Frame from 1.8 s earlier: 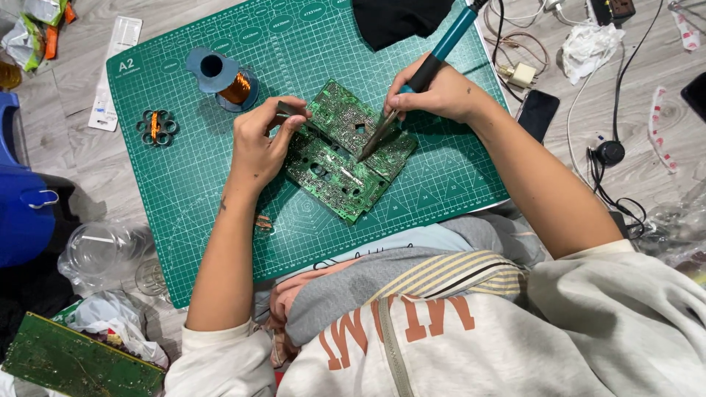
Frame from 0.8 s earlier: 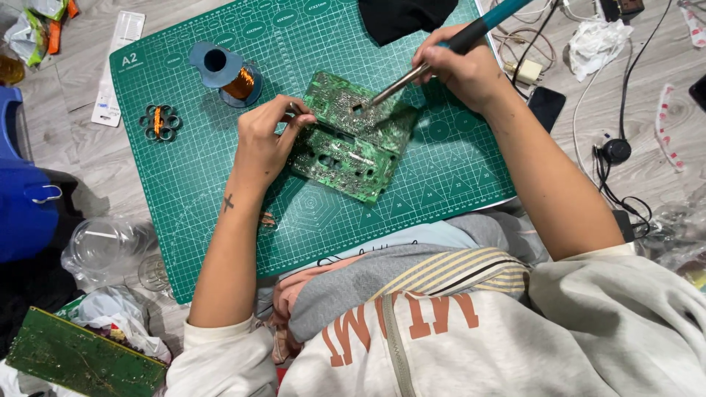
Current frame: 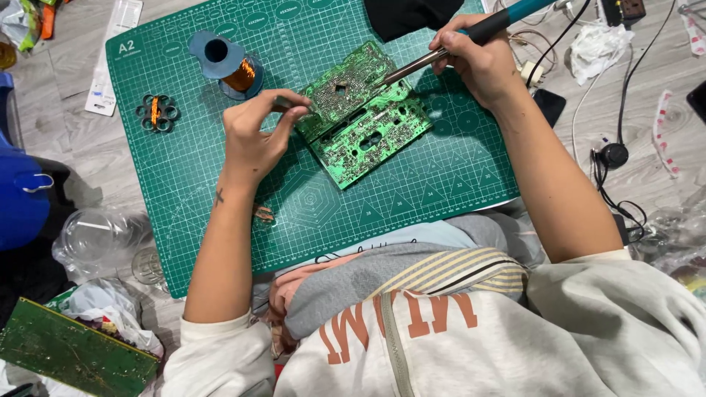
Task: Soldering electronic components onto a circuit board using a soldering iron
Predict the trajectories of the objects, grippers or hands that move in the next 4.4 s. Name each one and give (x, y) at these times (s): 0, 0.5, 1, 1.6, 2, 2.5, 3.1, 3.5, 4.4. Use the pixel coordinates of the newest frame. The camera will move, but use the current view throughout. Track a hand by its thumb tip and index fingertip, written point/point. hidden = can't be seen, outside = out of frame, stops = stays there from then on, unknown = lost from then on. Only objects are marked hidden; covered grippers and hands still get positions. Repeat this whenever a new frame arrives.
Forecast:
teal and black soldering iron: (479, 32) (475, 35) (476, 36) (471, 40) (470, 40) (468, 41) stops
metal tweezers: (287, 105) (283, 104) (284, 103) (306, 76) (314, 73) (319, 71) (323, 66) (331, 121) (349, 133)
left hand: (307, 109)/(303, 97) (301, 110)/(302, 97) (301, 108)/(300, 97) (322, 76)/(321, 68) (327, 73)/(322, 66) (334, 72)/(326, 67) (334, 73)/(336, 63) (348, 128)/(343, 117) (360, 136)/(359, 124)
right hand: (444, 38)/(438, 44) (441, 42)/(434, 46) (440, 44)/(434, 46) (435, 47)/(428, 51) (434, 49)/(428, 52) (432, 50)/(426, 54) stops

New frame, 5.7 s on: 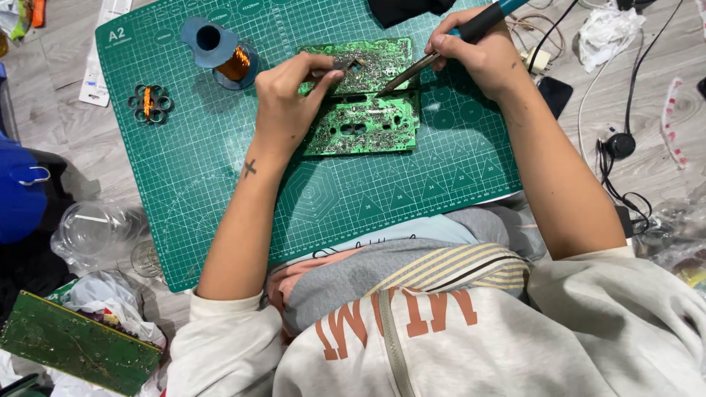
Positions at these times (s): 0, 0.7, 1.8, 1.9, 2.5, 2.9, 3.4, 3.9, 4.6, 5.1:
teal and black soldering iron: (474, 29) (477, 27) (476, 33) (476, 32) (480, 46) (479, 47) (479, 48) (477, 60) (485, 132) (486, 128)
metal tweezers: (324, 72) (339, 80) (341, 77) (340, 78) (327, 79) (329, 87) (330, 87) (333, 88) stops
left hand: (340, 74)/(333, 63) (336, 83)/(333, 77) (334, 76)/(329, 79) (334, 77)/(329, 80) (322, 80)/(327, 75) (335, 86)/(335, 84) (332, 88)/(340, 72) (339, 89)/(339, 79) stops
right hand: (437, 43)/(431, 45) (438, 43)/(433, 43) (437, 54)/(431, 55) (438, 55)/(432, 54) (444, 75)/(434, 73) (450, 76)/(438, 76) (449, 74)/(435, 75) (443, 93)/(429, 86) (444, 133)/(431, 125) (444, 127)/(431, 119)

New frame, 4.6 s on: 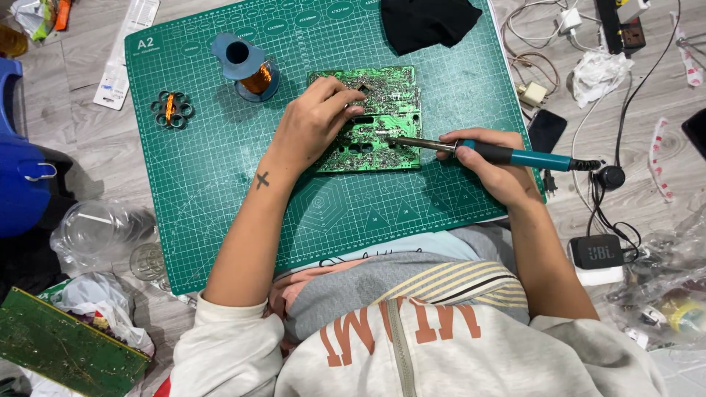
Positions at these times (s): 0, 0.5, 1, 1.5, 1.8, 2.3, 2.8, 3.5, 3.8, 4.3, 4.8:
green circuit board with cutouts: (364, 119) (364, 119) (364, 119) (364, 119) (364, 119) (364, 119) (364, 119) (364, 119) (374, 127) stops
metal tweezers: (353, 104) (354, 104) (352, 103) (353, 102) (353, 102) (335, 93) (346, 111) (345, 101) stops
right hand: (452, 152)/(441, 144) (453, 146)/(440, 138) (456, 143)/(441, 134) (454, 141)/(440, 131) (457, 144)/(444, 126) (459, 144)/(443, 129) (456, 141)/(443, 132) (458, 146)/(445, 128) (462, 146)/(449, 129) (460, 154)/(446, 137) (459, 150)/(445, 136)

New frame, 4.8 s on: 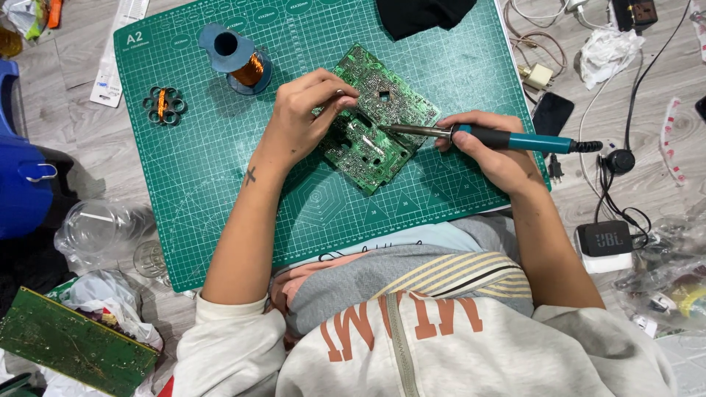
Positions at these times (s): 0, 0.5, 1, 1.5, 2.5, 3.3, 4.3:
teal and black soldering iron: (491, 139) (483, 140) (479, 145) (478, 145) (486, 142) (492, 138) (493, 141)
right hand: (457, 139)/(442, 125) (450, 143)/(437, 127) (447, 148)/(433, 133) (443, 149)/(432, 131) (453, 143)/(438, 129) stops

